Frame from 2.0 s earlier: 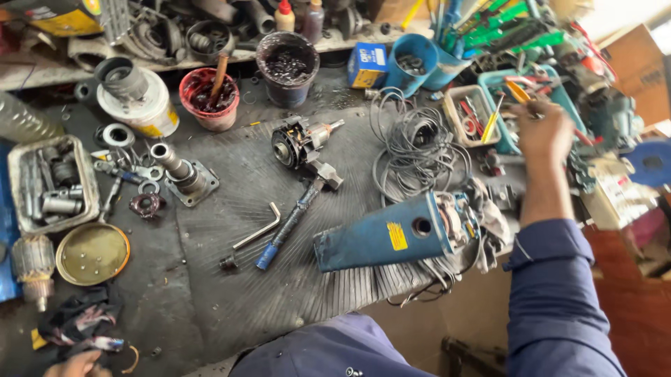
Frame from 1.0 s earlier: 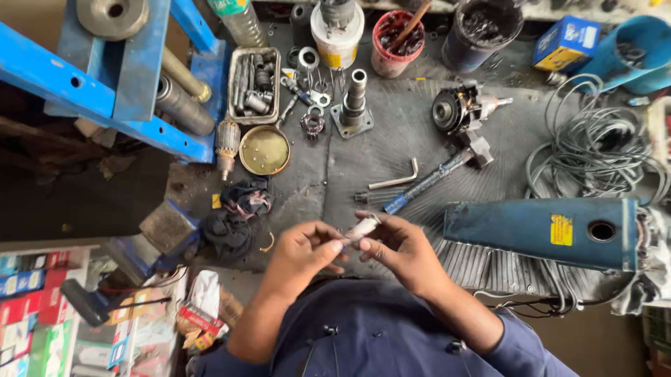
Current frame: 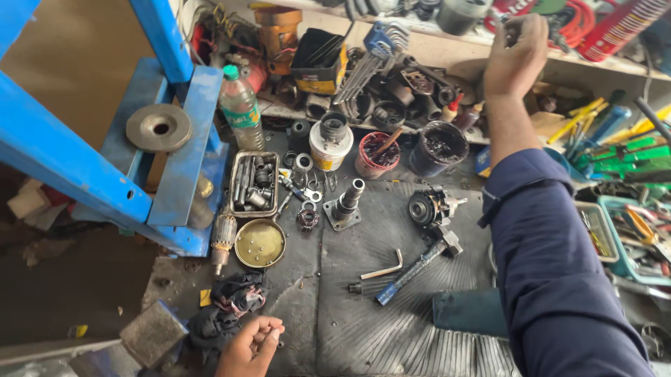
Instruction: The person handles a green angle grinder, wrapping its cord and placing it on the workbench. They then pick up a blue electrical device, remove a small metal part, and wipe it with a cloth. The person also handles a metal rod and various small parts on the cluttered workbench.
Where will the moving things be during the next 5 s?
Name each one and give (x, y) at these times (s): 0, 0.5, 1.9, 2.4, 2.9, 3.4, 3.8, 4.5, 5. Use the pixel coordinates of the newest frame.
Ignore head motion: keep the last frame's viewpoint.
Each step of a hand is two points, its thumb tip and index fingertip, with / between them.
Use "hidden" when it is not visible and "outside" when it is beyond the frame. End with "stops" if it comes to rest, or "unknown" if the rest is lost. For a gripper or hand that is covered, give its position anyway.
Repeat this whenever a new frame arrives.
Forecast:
dark cloth rag: (228, 310) (228, 310) (235, 372) (247, 345) (245, 351) stops
left hand: (277, 333)/(279, 325) (259, 332)/(256, 316) outside outside/(251, 353) (233, 313)/(227, 288) (228, 298)/(225, 288) (227, 306)/(228, 302) (242, 307)/(238, 304) (241, 309)/(240, 299)
right hand: (499, 25)/(510, 23) (468, 157)/(467, 139) (302, 328)/(296, 318) (311, 305)/(298, 293) (251, 301)/(235, 286) (284, 289)/(277, 280) (282, 296)/(270, 285) (324, 282)/(321, 275) (315, 292)/(316, 281)

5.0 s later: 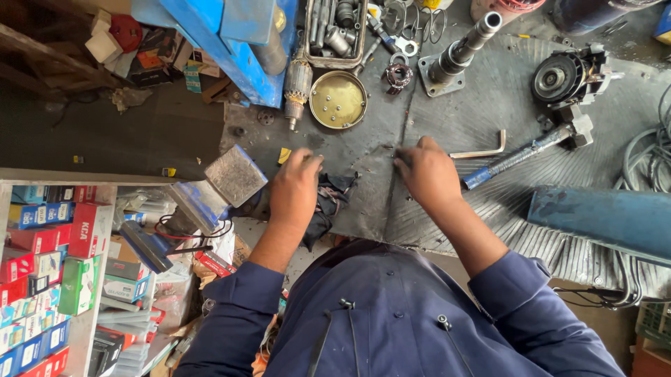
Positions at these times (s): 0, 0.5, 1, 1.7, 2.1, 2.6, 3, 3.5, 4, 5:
bunch of small rings and washers: hidden hidden hidden (414, 186) (453, 215) (520, 256) (530, 262) (519, 261) (520, 264) hidden
left hand: (320, 167)/(319, 157) (317, 166)/(317, 157) (322, 164)/(320, 153) (392, 174)/(395, 162) (398, 160)/(398, 144) (382, 151)/(384, 133) (395, 143)/(394, 138) (491, 209)/(485, 205) (535, 268)/(552, 260) (494, 256)/(493, 248)
right hand: (397, 163)/(399, 152) (391, 172)/(398, 168) (363, 182)/(358, 165) (423, 168)/(404, 171) (476, 191)/(444, 195) (576, 222)/(497, 226) (582, 229)/(506, 235) (569, 228)/(501, 234) (567, 227)/(501, 242) outside

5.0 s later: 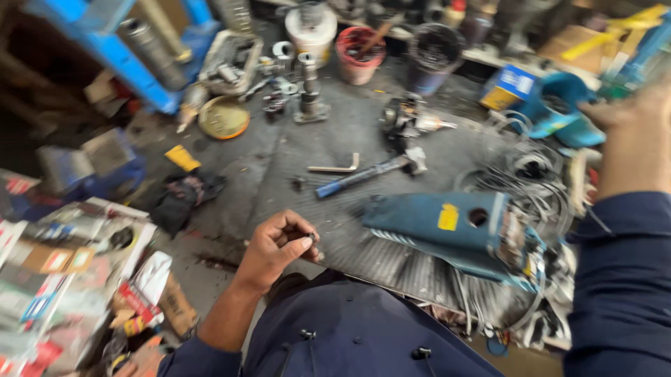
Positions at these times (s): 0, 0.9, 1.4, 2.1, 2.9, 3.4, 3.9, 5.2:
left hand: (306, 241)/(306, 235) (256, 123)/(251, 114) (255, 120)/(257, 120) (308, 220)/(295, 210) (255, 190)/(248, 179) (257, 107)/(259, 111) (257, 83)/(259, 82) (242, 50)/(237, 34)
right hand: (599, 76)/(607, 82) (494, 261)/(490, 247) (399, 316)/(394, 289) (359, 230)/(334, 227) outside (334, 246)/(339, 228) (341, 243)/(347, 236) (340, 246)/(345, 240)

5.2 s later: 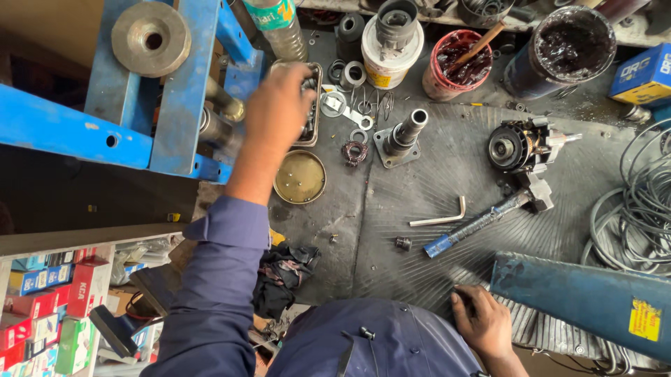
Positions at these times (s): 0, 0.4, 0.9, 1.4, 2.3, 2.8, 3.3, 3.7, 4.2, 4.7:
flat silver spanner: (349, 113) (344, 103) (337, 89) (356, 116) stops
wire coil spring: (373, 104) (373, 104) (373, 104) (373, 104) (373, 104) (339, 127) (343, 91) (336, 69) (327, 39) (327, 39)
left hand: (314, 93)/(305, 74) (352, 131)/(358, 129) (354, 136)/(360, 128) (341, 130)/(341, 120) (334, 121)/(338, 113) (341, 98)/(338, 97) (340, 85)/(341, 69) (327, 31)/(328, 31) (326, 94)/(327, 96) (346, 118)/(344, 114)

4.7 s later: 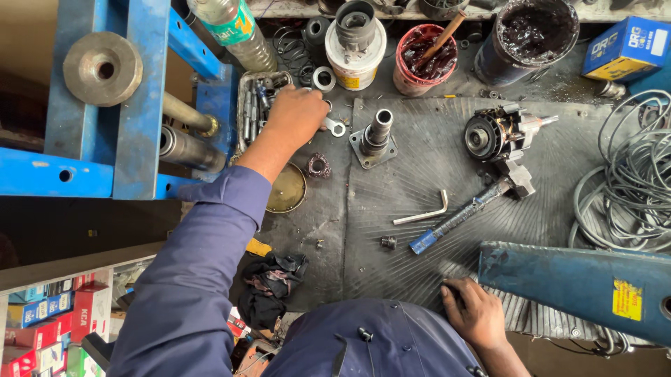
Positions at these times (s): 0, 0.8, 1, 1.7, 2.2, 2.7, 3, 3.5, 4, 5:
dark cloth rag: (270, 287) (270, 287) (270, 287) (270, 287) (270, 287) (270, 287) (270, 287) (270, 287) (270, 287) (274, 273)
flat silver spanner: (330, 126) (330, 126) (332, 129) (332, 81) (343, 100) (326, 109) stops
greasy ring gear: (318, 165) (318, 165) (318, 165) (318, 165) (318, 165) (318, 165) (318, 165) (323, 162) (316, 147) (305, 123)
small black bushing: (388, 242) (388, 242) (388, 242) (388, 242) (388, 242) (388, 242) (388, 242) (388, 242) (388, 242) (362, 212)
left hand: (322, 122)/(319, 118) (323, 109)/(327, 105) (322, 116)/(327, 112) (322, 91)/(323, 83) (321, 97)/(322, 100) (314, 108)/(308, 97) (315, 188)/(335, 142) (312, 164)/(327, 119) (323, 149)/(336, 114) (273, 282)/(271, 275)
right hand: (443, 290)/(447, 283) (443, 290)/(448, 283) (443, 289)/(447, 282) (442, 290)/(447, 282) (441, 290)/(447, 283) (442, 289)/(446, 283) (442, 290)/(446, 283) (442, 289)/(446, 282) (441, 290)/(446, 284) (357, 222)/(361, 206)

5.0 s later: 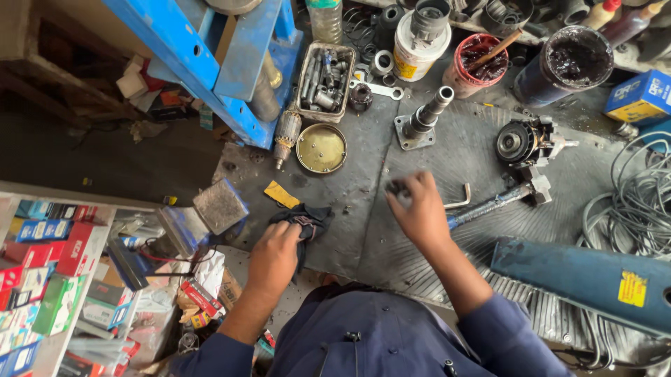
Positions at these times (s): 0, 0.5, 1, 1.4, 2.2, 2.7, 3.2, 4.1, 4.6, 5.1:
dark cloth rag: (303, 226) (299, 221) (300, 218) (298, 222) (491, 244) (353, 214) (334, 206) (326, 228) (334, 227) (351, 221)
motor armature: (286, 136) (286, 136) (286, 136) (286, 136) (286, 136) (286, 136) (286, 136) (289, 133) (285, 168) (306, 234)
flanged metal cylinder: (424, 119) (424, 119) (428, 105) (423, 88) stops
small black bushing: (395, 188) (383, 110) stops
left hand: (297, 238)/(296, 230) (296, 252)/(302, 229) (303, 244)/(305, 234) (301, 241)/(297, 235) (334, 252)/(342, 237) (315, 228)/(299, 196) (262, 281)/(251, 258) (297, 157)/(277, 159) (292, 199)/(287, 211) (298, 229)/(278, 239)
right hand: (390, 196)/(396, 182) (376, 116)/(393, 105) (410, 113)/(436, 92) (412, 104)/(454, 80) (533, 211)/(508, 207) (365, 204)/(378, 177) (342, 226)/(335, 195) (333, 249)/(323, 223) (330, 255)/(327, 215) (299, 261)/(303, 209)

